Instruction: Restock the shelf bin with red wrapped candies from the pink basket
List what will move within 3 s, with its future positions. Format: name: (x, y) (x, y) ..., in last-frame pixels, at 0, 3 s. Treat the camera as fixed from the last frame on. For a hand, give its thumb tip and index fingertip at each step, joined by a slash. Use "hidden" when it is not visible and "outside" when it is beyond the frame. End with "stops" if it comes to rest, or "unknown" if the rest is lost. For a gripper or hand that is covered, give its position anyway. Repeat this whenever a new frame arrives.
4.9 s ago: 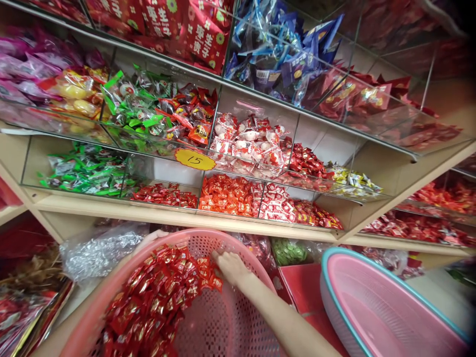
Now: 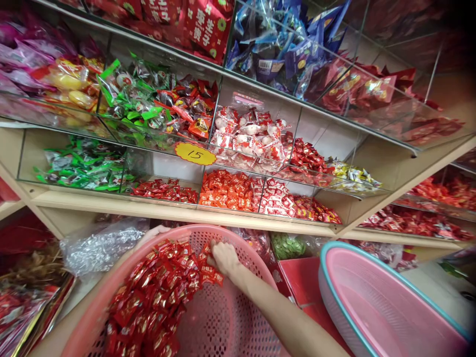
right hand: (210, 257)/(212, 246) (213, 242)/(214, 240)

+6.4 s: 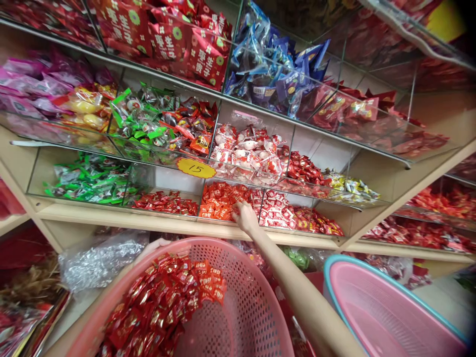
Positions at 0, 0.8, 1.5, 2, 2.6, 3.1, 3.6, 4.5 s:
orange-red wrapped candy: (236, 209) (235, 216) (216, 255) hidden hidden hidden hidden hidden
orange-red wrapped candy: hidden hidden hidden hidden hidden (238, 205) (216, 233) (206, 261)
right hand: (233, 213)/(230, 211) (229, 219)/(226, 215) (221, 265)/(215, 270) (216, 265)/(209, 267) (224, 211)/(227, 212) (230, 203)/(233, 208) (210, 242)/(216, 236) (206, 267)/(200, 270)

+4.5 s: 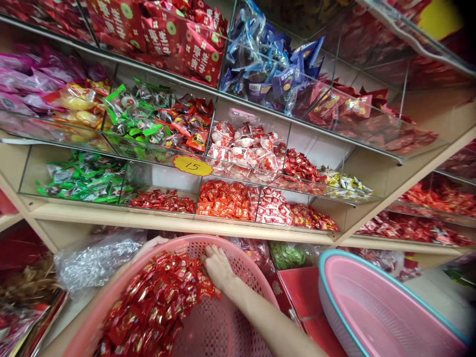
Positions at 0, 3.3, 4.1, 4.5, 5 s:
right hand: (204, 264)/(198, 267) (206, 266)/(196, 262) (202, 264)/(199, 261) (204, 263)/(200, 257) (205, 277)/(202, 270)

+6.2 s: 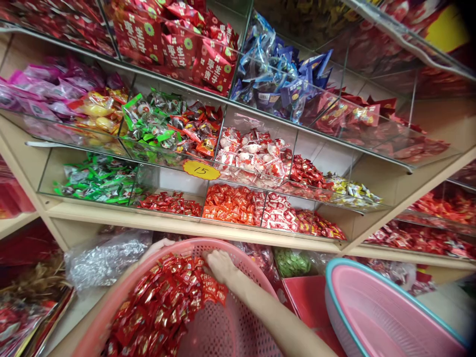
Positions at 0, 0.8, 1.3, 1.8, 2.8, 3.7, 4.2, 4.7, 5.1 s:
orange-red wrapped candy: hidden (219, 211) (214, 210) (218, 237) (212, 268) hidden hidden hidden hidden
right hand: (205, 266)/(201, 264) (215, 216)/(213, 216) (207, 215)/(209, 215) (211, 242)/(216, 235) (208, 275)/(207, 272) (200, 290)/(202, 283) (195, 285)/(199, 281) (209, 245)/(210, 246) (209, 219)/(218, 212)

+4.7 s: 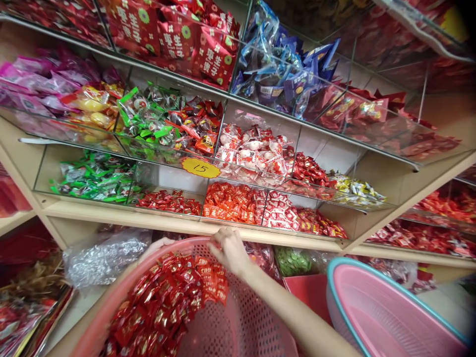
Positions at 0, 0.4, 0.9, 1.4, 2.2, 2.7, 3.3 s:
orange-red wrapped candy: hidden hidden hidden (225, 208) (216, 263) hidden hidden
left hand: (176, 244)/(189, 246) (175, 242)/(187, 246) (175, 242)/(183, 247) (176, 242)/(191, 245) (174, 242)/(181, 246) (167, 240)/(172, 243) (170, 243)/(177, 250)
right hand: (209, 244)/(211, 245) (209, 217)/(218, 210) (213, 212)/(218, 207) (221, 218)/(222, 216) (218, 267)/(215, 261) (226, 221)/(223, 222) (223, 209)/(225, 205)

